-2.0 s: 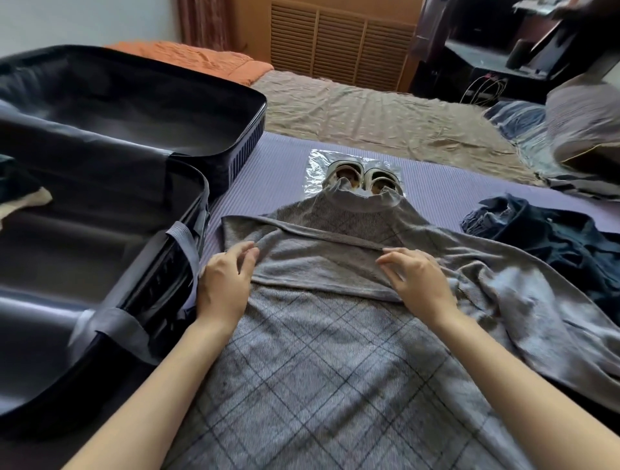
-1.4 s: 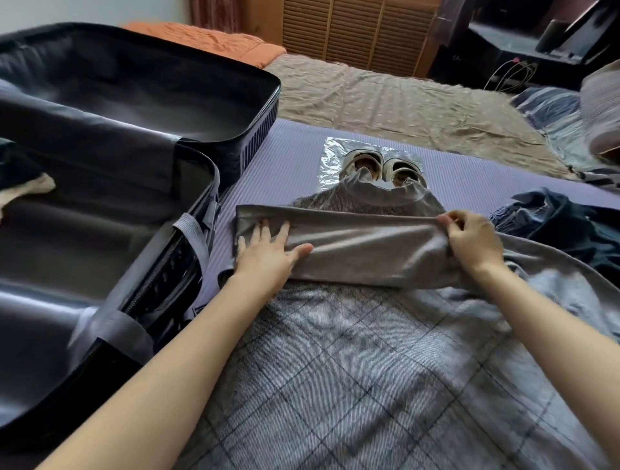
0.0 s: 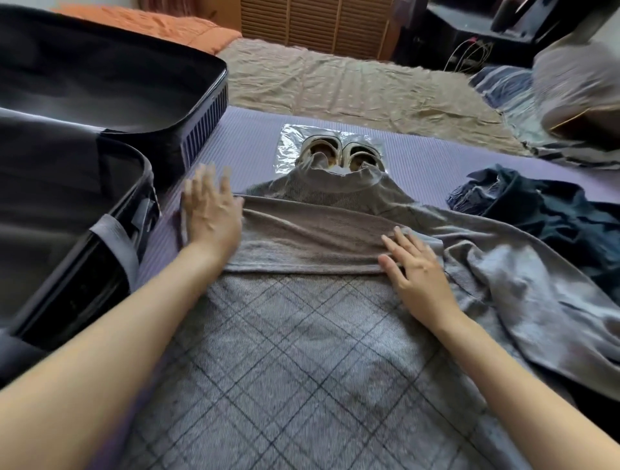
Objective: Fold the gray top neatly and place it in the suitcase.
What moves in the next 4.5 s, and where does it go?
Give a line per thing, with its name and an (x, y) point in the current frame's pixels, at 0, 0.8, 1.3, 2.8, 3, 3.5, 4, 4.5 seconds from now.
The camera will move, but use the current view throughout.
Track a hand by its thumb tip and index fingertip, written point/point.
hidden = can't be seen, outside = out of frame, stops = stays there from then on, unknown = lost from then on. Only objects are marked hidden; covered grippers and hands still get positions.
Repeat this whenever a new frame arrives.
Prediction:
gray checked top: (325, 325) (329, 329) (327, 329) (350, 334) (352, 340) (358, 348) (391, 399) (373, 389)
left hand: (237, 195)/(222, 163) (224, 224)/(223, 212) (245, 222)/(238, 194) (343, 300)/(325, 260) (396, 325)/(371, 280) (430, 366)/(399, 310) (484, 352)/(518, 391) (446, 394)/(449, 379)
right hand: (380, 255)/(383, 233) (430, 257)/(422, 255) (401, 242)/(400, 222) (536, 342)/(529, 312) outside outside (546, 438)/(528, 404) outside/(498, 383)

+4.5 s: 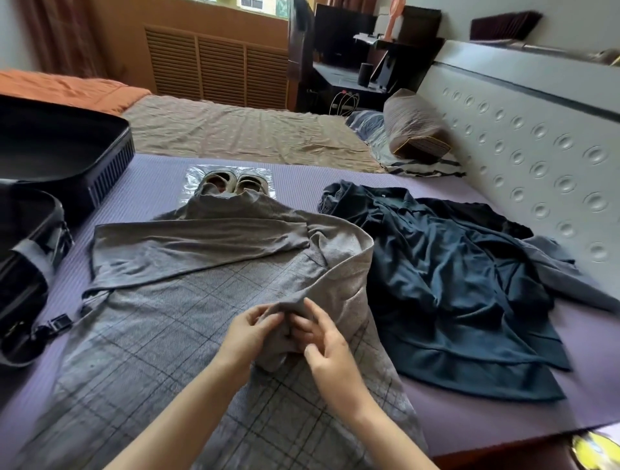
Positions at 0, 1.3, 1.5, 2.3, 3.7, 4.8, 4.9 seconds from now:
gray checked top: (232, 320) (221, 305) (223, 304) (232, 308) (239, 302) (232, 305) (227, 301)
left hand: (283, 317)/(286, 308) (136, 236)/(124, 231) (139, 239)/(123, 225) (227, 231)/(234, 222) (251, 267)/(240, 245) (104, 360)/(93, 332) (94, 360)/(79, 328)
right hand: (309, 347)/(301, 297) (255, 215)/(258, 203) (261, 252)/(269, 235) (333, 276)/(331, 253) (310, 267)/(318, 250) (138, 284)/(151, 273) (135, 275)/(149, 276)

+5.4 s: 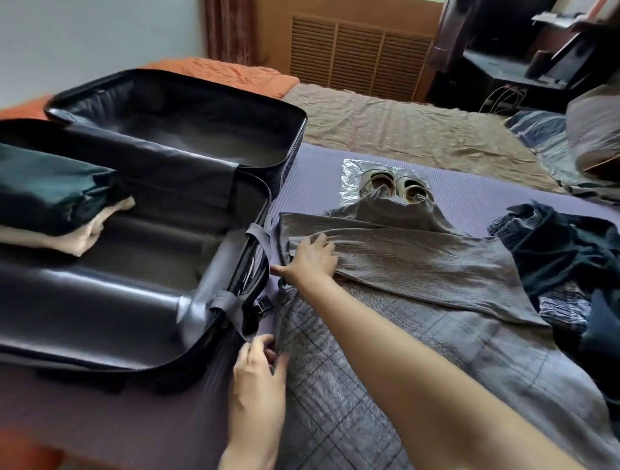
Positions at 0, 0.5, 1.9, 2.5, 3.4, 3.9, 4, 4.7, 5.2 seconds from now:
gray checked top: (412, 325) (439, 329) (500, 389) (514, 422) (510, 436) (495, 418) (496, 415) (466, 366) (456, 359)
left hand: (284, 352)/(274, 335) (330, 348)/(321, 339) outside outside outside outside outside/(391, 463) (402, 358)/(383, 317) (397, 296)/(388, 273)
right hand: (272, 266)/(312, 239) (341, 235)/(335, 245) (391, 413)/(419, 361) outside/(477, 448) outside outside outside/(456, 456) (431, 334)/(431, 302) (450, 318)/(453, 295)

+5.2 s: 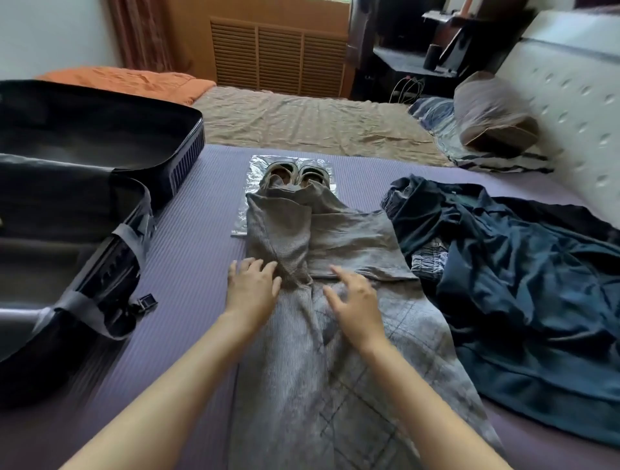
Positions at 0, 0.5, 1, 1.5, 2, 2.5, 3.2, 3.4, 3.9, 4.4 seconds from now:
gray checked top: (334, 320) (344, 315) (329, 310) (336, 319) (308, 319) (316, 337) (310, 362) (305, 361) (303, 373) (304, 370)
left hand: (279, 273)/(274, 254) (392, 256)/(379, 240) (410, 257)/(377, 240) (369, 241)/(359, 230) (284, 253)/(279, 246) (297, 310)/(293, 287) (297, 442)/(309, 434) outside outside outside
right hand: (323, 284)/(329, 263) (429, 308)/(441, 311) (425, 310)/(430, 315) (406, 317)/(409, 319) (305, 339)/(303, 325) (391, 415)/(390, 396) outside outside outside outside

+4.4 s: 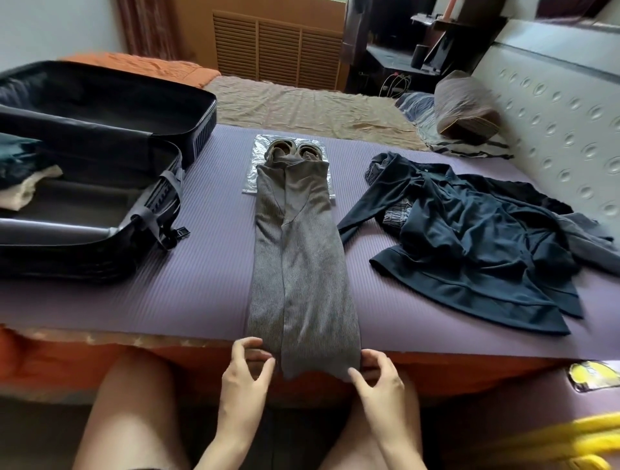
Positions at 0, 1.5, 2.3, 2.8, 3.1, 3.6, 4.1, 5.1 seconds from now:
gray checked top: (300, 266) (298, 275) (293, 259) (293, 230) (294, 230) (286, 259) (286, 260) (289, 220)
left hand: (272, 362)/(263, 343) (264, 367)/(242, 342) (258, 310)/(239, 282) (263, 280)/(244, 265) (264, 279)/(245, 257) (223, 311)/(226, 286) (242, 332)/(248, 295) (261, 191)/(258, 184)
right hand: (349, 374)/(356, 358) (345, 359)/(358, 347) (354, 302)/(365, 291) (344, 282)/(356, 274) (346, 279)/(358, 266) (326, 332)/(335, 310) (315, 346)/(316, 308) (335, 206)/(333, 211)

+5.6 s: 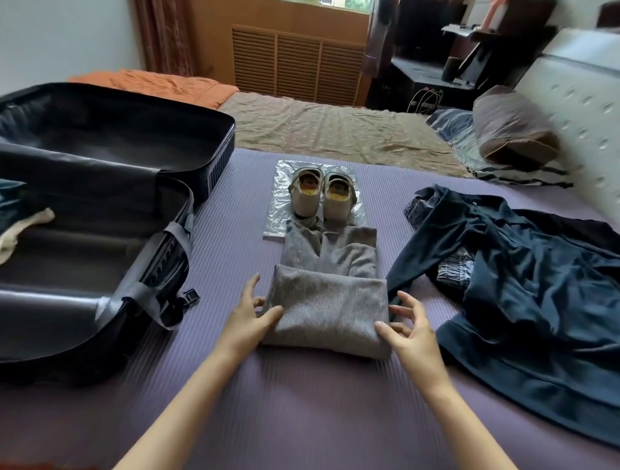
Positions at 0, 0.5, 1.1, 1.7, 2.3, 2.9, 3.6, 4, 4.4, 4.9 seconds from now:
gray checked top: (327, 293) (325, 342) (325, 345) (325, 335) (326, 296) (324, 297) (323, 296) (323, 298) (318, 299) (97, 238)
left hand: (282, 307)/(259, 271) (256, 380)/(235, 328) (275, 388)/(231, 332) (280, 398)/(288, 368) (291, 226)/(263, 240) (284, 268)/(249, 251) (298, 282)/(283, 263) (298, 288)/(274, 263) (283, 292)/(264, 257) (11, 232)/outside
right hand: (377, 322)/(394, 293) (382, 382)/(396, 350) (357, 434)/(385, 359) (380, 398)/(378, 372) (379, 233)/(376, 254) (365, 279)/(388, 261) (345, 289)/(377, 272) (351, 287)/(355, 294) (352, 286)/(355, 274) (170, 214)/(176, 195)

